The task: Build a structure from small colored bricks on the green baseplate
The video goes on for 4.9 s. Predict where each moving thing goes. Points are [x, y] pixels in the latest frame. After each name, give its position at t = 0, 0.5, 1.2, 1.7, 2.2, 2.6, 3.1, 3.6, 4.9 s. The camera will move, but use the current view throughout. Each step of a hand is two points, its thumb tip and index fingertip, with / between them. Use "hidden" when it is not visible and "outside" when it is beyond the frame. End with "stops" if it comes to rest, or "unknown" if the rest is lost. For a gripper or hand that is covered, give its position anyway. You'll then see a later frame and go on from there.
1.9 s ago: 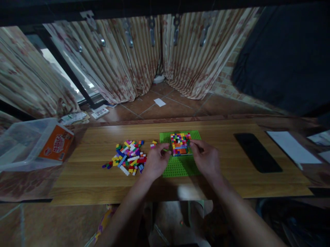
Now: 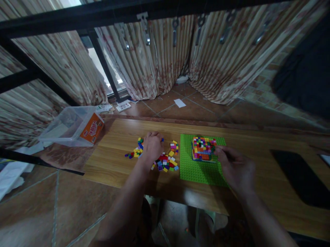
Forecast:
blue brick: [162, 140] [168, 142] [193, 147] [209, 150] [224, 153] [217, 149] hidden hidden hidden
left hand: [161, 142]/[164, 139] [171, 143]/[173, 144] [193, 148]/[194, 144] [213, 152]/[212, 160] [209, 161]/[210, 165] [197, 154]/[197, 156] [196, 155]/[195, 151] [194, 157]/[193, 149] [192, 158]/[195, 147]
right hand: [218, 149]/[215, 149] [224, 149]/[219, 147] [207, 156]/[203, 150] [213, 161]/[207, 156] [230, 149]/[224, 153] [221, 147]/[217, 151] [216, 147]/[212, 150] [216, 147]/[211, 149] [232, 144]/[226, 149]

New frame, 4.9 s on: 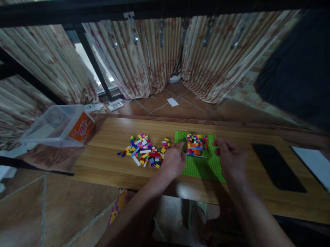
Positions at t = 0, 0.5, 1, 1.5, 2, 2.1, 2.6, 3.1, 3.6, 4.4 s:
small yellow brick: hidden hidden hidden hidden hidden [185, 152] [212, 147] [208, 145] stops
left hand: [182, 154]/[185, 144] [152, 139]/[156, 133] [162, 150]/[162, 150] [162, 149]/[162, 147] [179, 152]/[179, 152] [180, 152]/[181, 152] [188, 152]/[188, 145] [189, 154]/[190, 145] [190, 155]/[191, 147] [158, 141]/[162, 140]
right hand: [217, 139]/[212, 144] [177, 155]/[174, 155] [171, 154]/[166, 153] [171, 153]/[168, 152] [181, 150]/[178, 149] [188, 150]/[185, 150] [216, 147]/[213, 148] [210, 145]/[207, 146] [208, 146]/[209, 147] [222, 140]/[221, 143]

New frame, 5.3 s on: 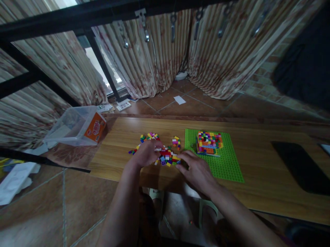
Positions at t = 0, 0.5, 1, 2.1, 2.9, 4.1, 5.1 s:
lavender brick: hidden hidden hidden [167, 152] [166, 148] [214, 146] [227, 147]
right hand: [179, 164]/[175, 158] [179, 153]/[177, 150] [171, 159]/[166, 156] [168, 156]/[164, 152] [168, 150]/[165, 149] [215, 145]/[211, 144] [229, 147]/[225, 148]

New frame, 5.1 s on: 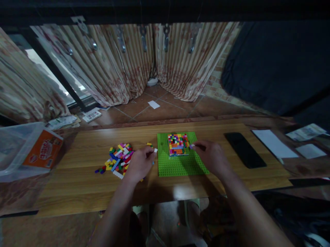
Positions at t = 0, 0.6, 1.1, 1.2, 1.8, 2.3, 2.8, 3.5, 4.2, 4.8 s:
small red brick: hidden hidden hidden hidden hidden hidden hidden hidden [147, 151] [156, 151]
light blue brick: hidden hidden hidden hidden hidden [153, 163] [153, 163] [152, 163] [155, 155] [161, 150]
left hand: [156, 153]/[156, 159] [155, 152]/[155, 153] [174, 156]/[177, 149] [172, 154]/[175, 148] [161, 149]/[163, 146] [145, 147]/[147, 144] [130, 148]/[135, 145] [140, 159]/[145, 156] [149, 155]/[148, 153] [156, 151]/[157, 147]
right hand: [193, 146]/[191, 147] [191, 148]/[185, 149] [191, 149]/[188, 142] [191, 147]/[190, 142] [185, 142]/[185, 145] [185, 143]/[186, 145] [178, 148]/[175, 148] [152, 166]/[149, 164] [156, 159]/[152, 156] [160, 150]/[160, 147]

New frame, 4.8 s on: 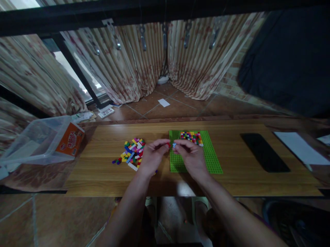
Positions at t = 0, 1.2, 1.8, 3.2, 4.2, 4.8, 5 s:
small red brick: [170, 146] [177, 148] [208, 147] [201, 144] [201, 142] hidden hidden
light blue brick: [174, 145] [180, 151] [179, 150] hidden hidden hidden hidden
left hand: [171, 146]/[171, 142] [178, 152]/[177, 147] [181, 153]/[183, 148] [181, 154]/[184, 152] [171, 148]/[174, 146] [154, 149]/[160, 147] [159, 153]/[163, 150]
right hand: [175, 145]/[174, 143] [179, 152]/[177, 147] [207, 149]/[206, 149] [204, 143]/[202, 146] [205, 140]/[205, 147] [188, 151]/[185, 153] [178, 156]/[176, 159]

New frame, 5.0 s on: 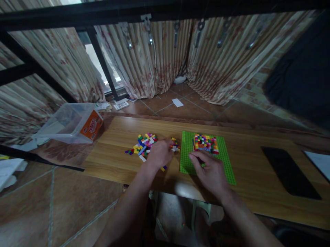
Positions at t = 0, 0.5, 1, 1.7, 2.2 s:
white square brick: hidden [165, 143] [165, 147] [174, 146] [175, 147]
left hand: [170, 150]/[174, 148] [161, 146]/[164, 146] [161, 145]/[165, 143] [178, 151]/[178, 147] [179, 152]/[177, 147]
right hand: [192, 157]/[188, 159] [183, 156]/[178, 155] [178, 154]/[177, 155] [177, 151]/[176, 150] [178, 152]/[177, 151]

